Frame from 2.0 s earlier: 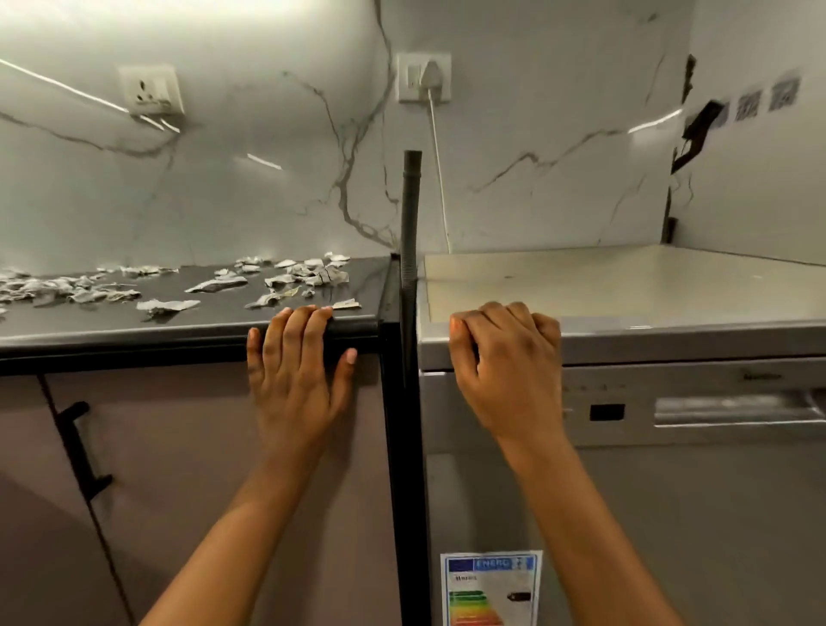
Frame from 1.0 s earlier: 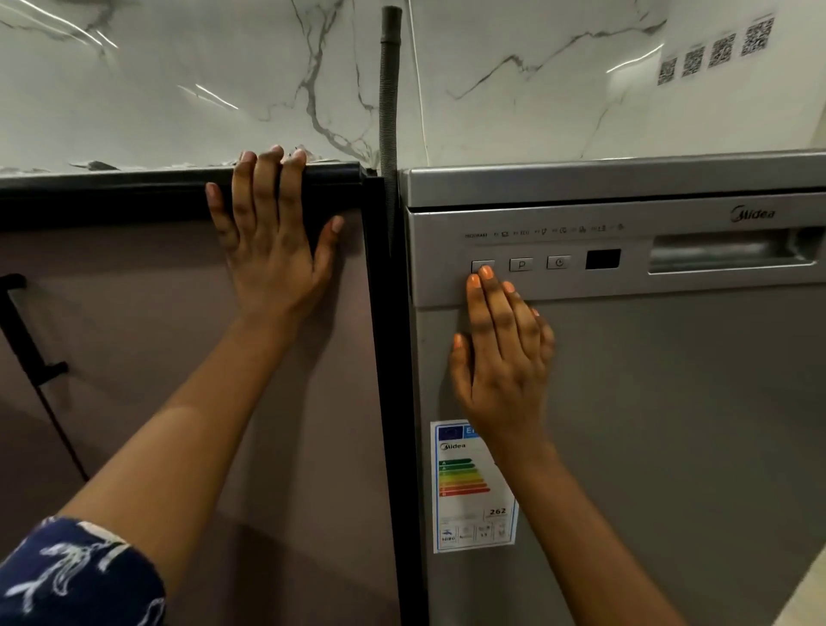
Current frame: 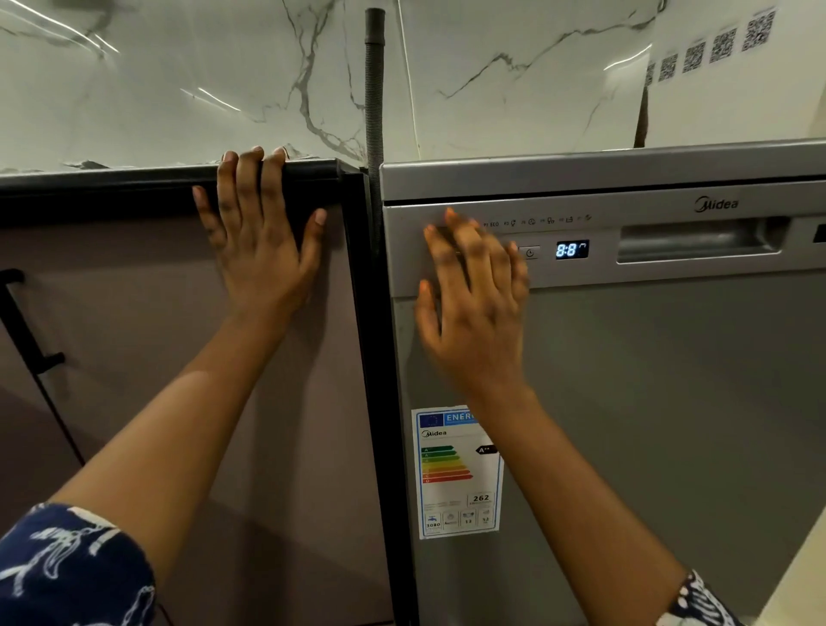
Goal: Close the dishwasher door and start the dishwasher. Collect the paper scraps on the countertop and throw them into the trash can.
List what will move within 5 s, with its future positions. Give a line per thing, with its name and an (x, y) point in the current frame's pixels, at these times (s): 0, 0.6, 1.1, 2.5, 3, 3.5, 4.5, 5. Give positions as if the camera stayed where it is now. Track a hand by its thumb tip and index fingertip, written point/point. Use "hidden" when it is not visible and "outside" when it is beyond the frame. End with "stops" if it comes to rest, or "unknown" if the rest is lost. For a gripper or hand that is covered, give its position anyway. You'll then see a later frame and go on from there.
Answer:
white paper scraps: (17, 146) (17, 146) (17, 146) (17, 146) (17, 146) (10, 133) (160, 191) (172, 190)
left hand: (317, 203)/(269, 146) (316, 204)/(269, 144) (313, 197)/(272, 153) (304, 137)/(318, 154) (151, 160)/(79, 167) (34, 156)/outside (81, 144)/(56, 154) (105, 139)/(89, 163)
right hand: (429, 275)/(440, 220) (385, 209)/(409, 146) (403, 204)/(402, 147) (431, 144)/(439, 156) (220, 152)/(268, 139) (251, 135)/(277, 145) (278, 154)/(294, 158) (209, 170)/(213, 172)

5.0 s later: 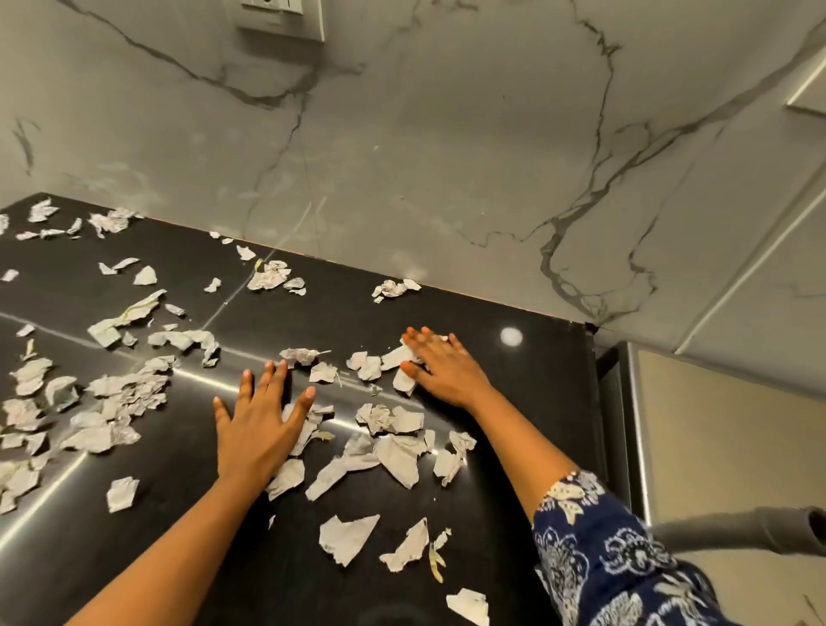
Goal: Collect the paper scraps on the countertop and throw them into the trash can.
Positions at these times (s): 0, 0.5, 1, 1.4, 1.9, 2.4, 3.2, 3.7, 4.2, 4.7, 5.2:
white paper scraps: (368, 432) (367, 433) (324, 426) (322, 426) (333, 408) (318, 404) (291, 400) (276, 391) (267, 400) (231, 394) (207, 393)
left hand: (309, 390)/(283, 356) (231, 500)/(202, 454) (276, 501)/(257, 430) (286, 497)/(233, 450) (211, 380)/(149, 359) (195, 383)/(173, 355) (103, 342)/(79, 324) (157, 288)/(169, 269) (174, 355)/(194, 331) outside outside
right hand: (405, 363)/(405, 332) (452, 495)/(474, 426) (322, 485)/(359, 402) (374, 503)/(416, 441) (398, 295)/(417, 285) (334, 297)/(322, 296) (265, 267)/(267, 261) (209, 278)/(204, 276) (237, 360)/(218, 350) outside (3, 416)/(44, 376)

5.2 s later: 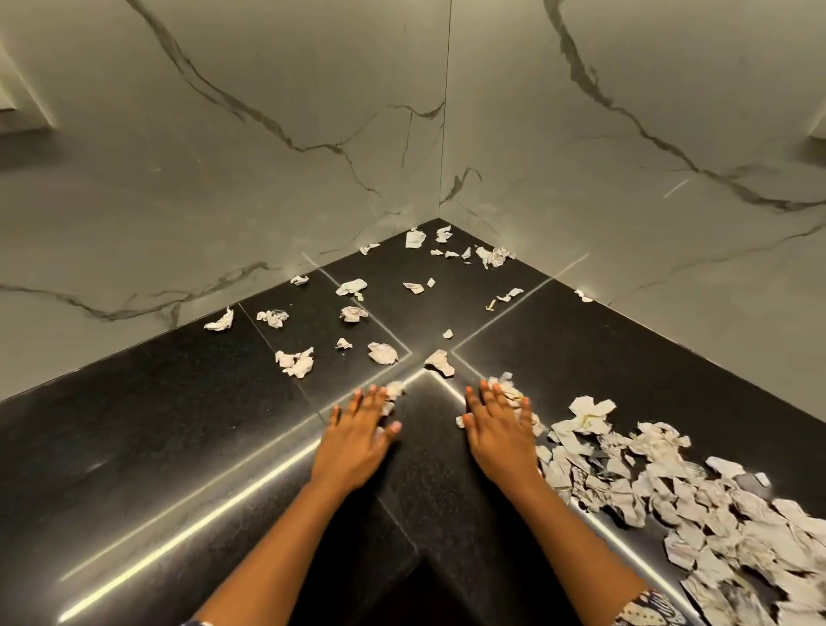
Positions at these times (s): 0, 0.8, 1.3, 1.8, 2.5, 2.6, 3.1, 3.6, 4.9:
white paper scraps: (652, 484) (559, 439) (504, 416) (397, 298) (404, 296) (412, 294) (428, 312) (428, 311) (431, 320)
left hand: (397, 421)/(382, 384) (202, 390)/(175, 376) (200, 389)/(176, 377) (190, 372)/(164, 358) (210, 368)/(194, 353) (257, 342)/(233, 330) (376, 306)/(369, 281) (348, 310)/(347, 305) (404, 281)/(415, 264)
right hand: (471, 416)/(471, 384) (378, 368)/(389, 347) (337, 327)/(345, 307) (244, 315)/(240, 307) (359, 338)/(371, 314) (383, 331)/(393, 312) (469, 295)/(476, 283) (462, 293)/(469, 284) (440, 272)/(438, 259)

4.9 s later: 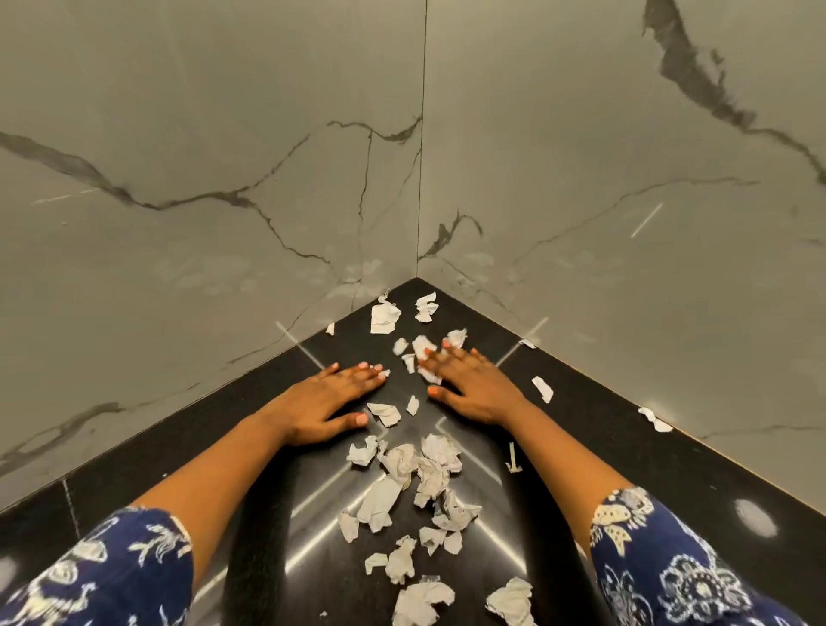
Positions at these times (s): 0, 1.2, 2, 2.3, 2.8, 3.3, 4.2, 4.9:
white paper scraps: (416, 475) outside outside outside outside outside (450, 617) (447, 584)
left hand: (369, 415)/(385, 371) (258, 489)/(197, 454) (173, 498)/(158, 476) (173, 499)/(158, 476) (224, 533)/(216, 491) (336, 540)/(327, 545) (301, 435)/(270, 405) (299, 430)/(277, 395)
right hand: (426, 388)/(422, 354) (403, 513)/(380, 471) (409, 517)/(384, 511) (410, 519)/(386, 512) (418, 493)/(398, 503) (485, 446)/(457, 444) (369, 392)/(350, 373) (333, 365)/(327, 367)

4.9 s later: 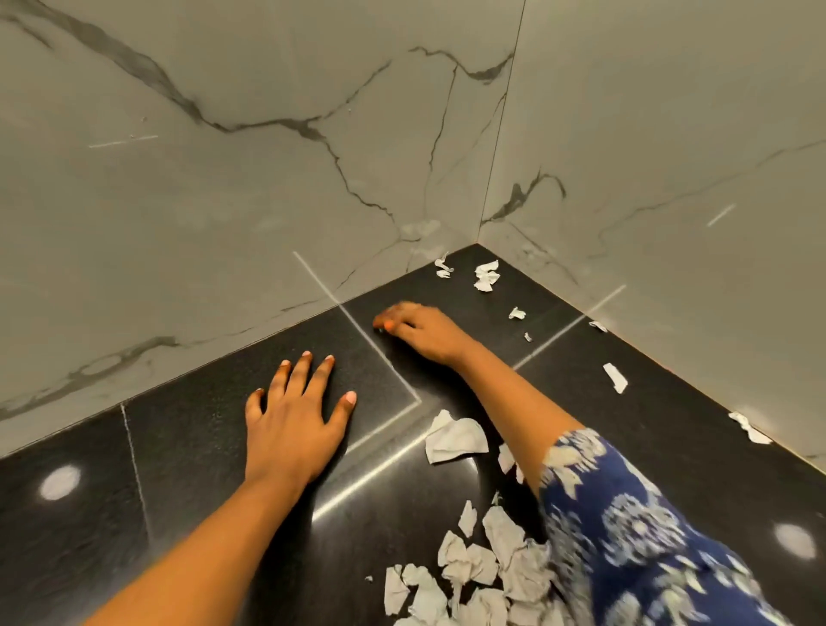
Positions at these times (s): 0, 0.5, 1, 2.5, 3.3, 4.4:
white paper scraps: (490, 568) (495, 574) (494, 575) outside outside outside
left hand: (350, 388)/(328, 350) (353, 391)/(339, 350) (355, 394)/(338, 350) (378, 407)/(361, 371) (581, 517)/(560, 452) outside/(398, 553)
right hand: (387, 325)/(379, 327) (443, 276)/(445, 259) (484, 385)/(475, 378) (677, 491)/(648, 478) (749, 541)/(704, 511) outside

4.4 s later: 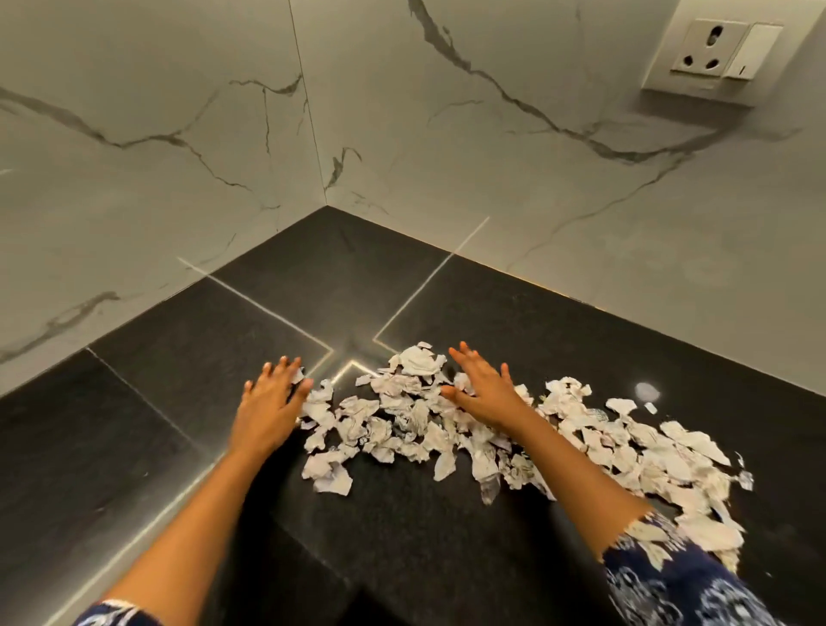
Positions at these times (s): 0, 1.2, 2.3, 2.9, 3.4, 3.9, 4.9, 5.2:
white paper scraps: (465, 432) (554, 451) (593, 467) (576, 448) (564, 451) (552, 461) (573, 457) (577, 446)
left hand: (307, 380)/(294, 360) (514, 362)/(494, 345) (485, 485)/(428, 445) (496, 462)/(444, 425) (514, 384)/(477, 359) (532, 355)/(517, 340) (567, 410)/(572, 397) (539, 390)/(561, 382)
right hand: (441, 386)/(450, 348) (651, 407)/(665, 394) (698, 582)/(726, 507) (681, 481)/(703, 448) (643, 383)/(635, 372) (590, 357)/(558, 354) (592, 415)/(575, 402) (616, 410)/(583, 398)

